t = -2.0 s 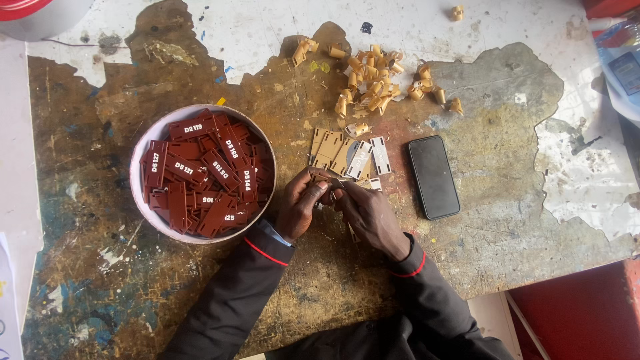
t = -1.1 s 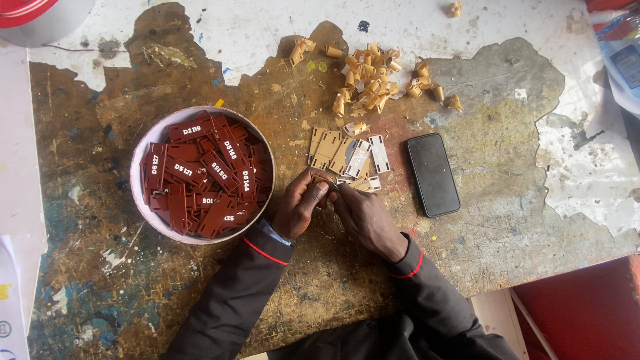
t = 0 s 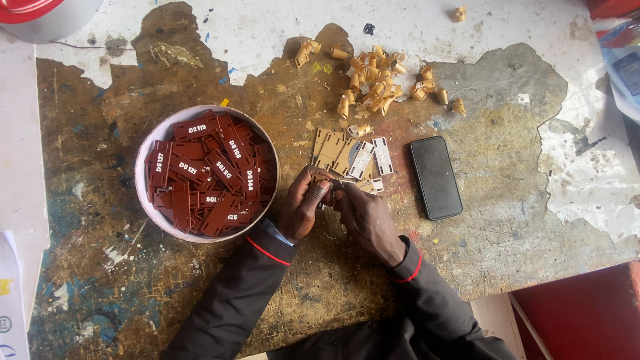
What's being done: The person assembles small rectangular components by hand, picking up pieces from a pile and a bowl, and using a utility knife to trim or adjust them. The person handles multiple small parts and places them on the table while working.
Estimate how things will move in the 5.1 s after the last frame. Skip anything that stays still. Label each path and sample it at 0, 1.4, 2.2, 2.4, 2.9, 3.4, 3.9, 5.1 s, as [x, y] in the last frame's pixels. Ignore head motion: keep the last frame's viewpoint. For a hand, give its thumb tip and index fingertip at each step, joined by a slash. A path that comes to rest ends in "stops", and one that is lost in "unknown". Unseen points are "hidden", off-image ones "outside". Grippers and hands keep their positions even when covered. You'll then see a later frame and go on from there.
dark red tag marked D5 167: [323, 176] [323, 178] [325, 178] [325, 177] [326, 178] [326, 178] [327, 179] [336, 176]
left hand: [325, 182]/[333, 181] [323, 184]/[332, 182] [328, 184]/[337, 178] [330, 184]/[338, 179] [331, 186]/[339, 179] [330, 184]/[338, 177] [329, 184]/[337, 179] [329, 182]/[344, 168]
right hand: [335, 193]/[336, 201] [338, 201]/[333, 196] [346, 190]/[338, 176] [338, 196]/[331, 176] [339, 195]/[332, 182] [345, 194]/[339, 187] [344, 197]/[340, 197] [349, 183]/[359, 203]

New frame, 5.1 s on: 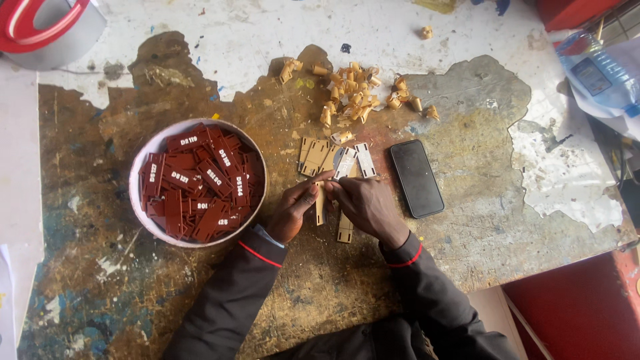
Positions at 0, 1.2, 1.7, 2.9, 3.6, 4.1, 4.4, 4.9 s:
dark red tag marked D5 167: [321, 178] [313, 184] [302, 183] [303, 181] [304, 172] [323, 188] [330, 192] [324, 183]
teal and red utility knife: hidden hidden hidden [379, 186] [363, 179] [358, 181] [359, 188] [363, 182]
curl of tan backing paper: hidden [321, 200] [358, 217] [372, 139] stops
left hand: [314, 183]/[328, 171] [304, 175]/[320, 164] [290, 164]/[305, 153] [308, 197]/[309, 154] [308, 176]/[314, 173] [324, 202]/[333, 181] [318, 199]/[326, 179] [314, 196]/[317, 173]
right hand: [332, 182]/[343, 202] [331, 202]/[349, 212] [363, 207]/[362, 218] [365, 172]/[368, 159] [343, 185]/[345, 170] [342, 189]/[344, 174] [338, 196]/[339, 188] [344, 189]/[344, 181]

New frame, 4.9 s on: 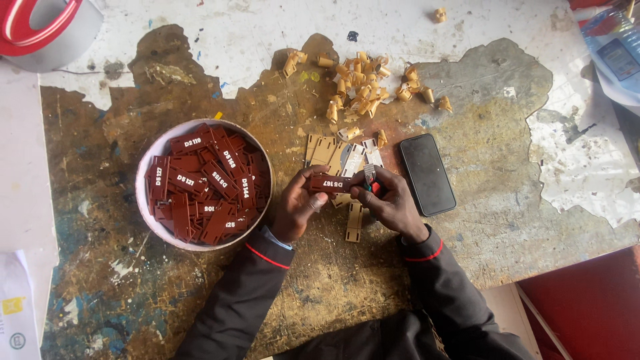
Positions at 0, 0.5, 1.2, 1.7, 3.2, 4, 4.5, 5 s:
dark red tag marked D5 167: [332, 184] [332, 192] [327, 181] [333, 205] [337, 174] [340, 146] [169, 181] [169, 181]
teal and red utility knife: [372, 183] [368, 192] [365, 188] [365, 189] [373, 191] [374, 174] [341, 158] [391, 171]
left hand: [322, 197]/[324, 173] [308, 173]/[316, 179] [317, 183]/[324, 189] [329, 198]/[324, 212] [313, 177]/[319, 181] [320, 178]/[323, 190] [321, 182]/[325, 179] [339, 177]/[332, 161]
right hand: [352, 190]/[353, 182] [350, 199]/[350, 189] [342, 197]/[344, 182] [344, 195]/[342, 183] [355, 179]/[358, 165] [356, 155]/[361, 137] [316, 167]/[314, 138] [365, 168]/[388, 147]

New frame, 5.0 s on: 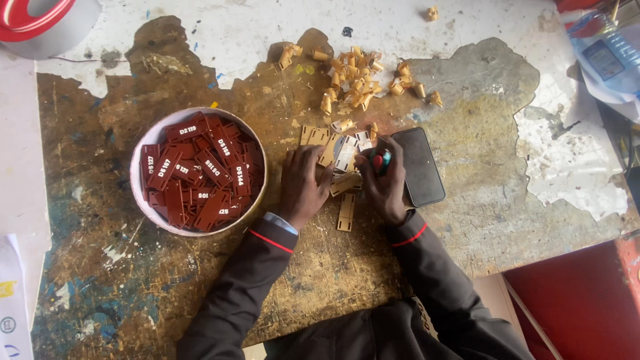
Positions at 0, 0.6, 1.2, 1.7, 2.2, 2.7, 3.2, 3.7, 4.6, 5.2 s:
teal and red utility knife: [382, 160] [393, 142] [387, 141] [377, 132] [391, 130] [376, 138] [376, 139] [398, 131] [389, 136] [376, 141]
tan paper-backed slotted tag: [346, 213] [346, 213] [346, 213] [346, 213] [346, 213] [346, 213] [346, 213] [345, 219] [305, 155] [296, 154]
white slotted tag: [346, 154] [346, 154] [346, 149] [347, 150] [343, 144] [316, 143] stops
white and tan slotted tag: [364, 142] [364, 142] [366, 127] [364, 126] [363, 127] [330, 143] stops
left hand: [331, 166]/[325, 150] [327, 164]/[322, 142] [339, 172]/[345, 161] [340, 172]/[342, 161] [347, 177]/[346, 163] [321, 158]/[312, 162] [346, 200]/[353, 181] [349, 236]/[357, 210] [307, 158]/[298, 162] [299, 151]/[307, 152]
right hand: [357, 157]/[379, 136] [372, 144]/[382, 129] [370, 147]/[373, 136] [373, 145]/[380, 128] [379, 147]/[383, 134] [359, 153]/[362, 139] [359, 150]/[361, 135] [378, 134]/[383, 123] [372, 139]/[376, 129] [357, 148]/[360, 137]

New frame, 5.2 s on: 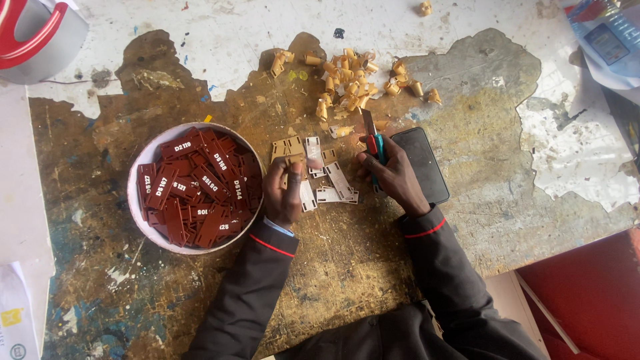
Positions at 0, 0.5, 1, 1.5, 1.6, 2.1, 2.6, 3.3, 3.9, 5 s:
teal and red utility knife: [375, 147] [364, 157] [367, 161] [353, 178] [349, 180] [367, 163] [371, 158] [351, 158] [335, 148] [297, 150]
tan paper-backed slotted tag: [294, 168] [287, 165] [285, 166] [285, 167] [284, 167] [284, 165] [284, 166] [277, 170] [236, 163] [234, 163]
white slotted tag: [339, 181] [339, 181] [348, 171] stops
left hand: [297, 164]/[306, 164] [296, 165]/[288, 148] [290, 167]/[290, 150] [292, 169]/[291, 152] [289, 169]/[289, 151] [288, 167]/[290, 151] [289, 168]/[290, 152] [282, 174]/[285, 158] [244, 171]/[248, 155] [244, 166]/[250, 150]
right hand: [356, 155]/[359, 143] [343, 165]/[344, 165] [350, 173]/[347, 164] [338, 193]/[333, 181] [341, 195]/[337, 182] [349, 174]/[347, 166] [351, 166]/[350, 159] [338, 175]/[337, 160] [322, 158]/[322, 149] [293, 163]/[293, 150]

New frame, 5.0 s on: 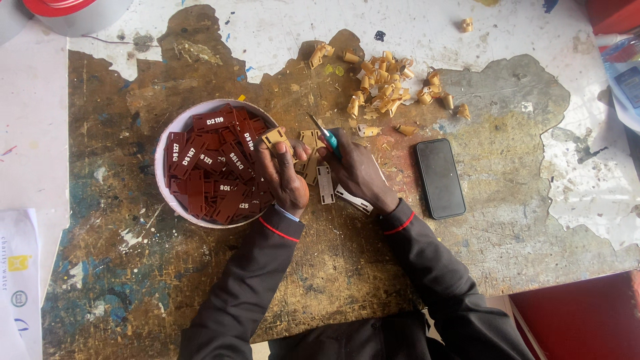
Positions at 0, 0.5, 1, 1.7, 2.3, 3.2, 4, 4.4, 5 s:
teal and red utility knife: [329, 140] [324, 136] [371, 138] [352, 162] [353, 163] [348, 162] stops
tan paper-backed slotted tag: [275, 140] [272, 140] [342, 164] [332, 159] stops
left hand: [280, 146]/[287, 132] [277, 147]/[284, 133] [340, 169]/[349, 163] [335, 153]/[340, 158] [337, 157]/[337, 164] [337, 156]/[337, 165] [335, 157]/[333, 169] [337, 157]/[337, 168] [337, 155]/[341, 160]
right hand: [322, 152]/[325, 139] [313, 147]/[313, 136] [356, 146]/[359, 124] [352, 167]/[346, 168] [350, 167]/[346, 168] [348, 172]/[345, 167] [344, 173]/[335, 155] [346, 175]/[334, 153] [348, 171]/[340, 150]

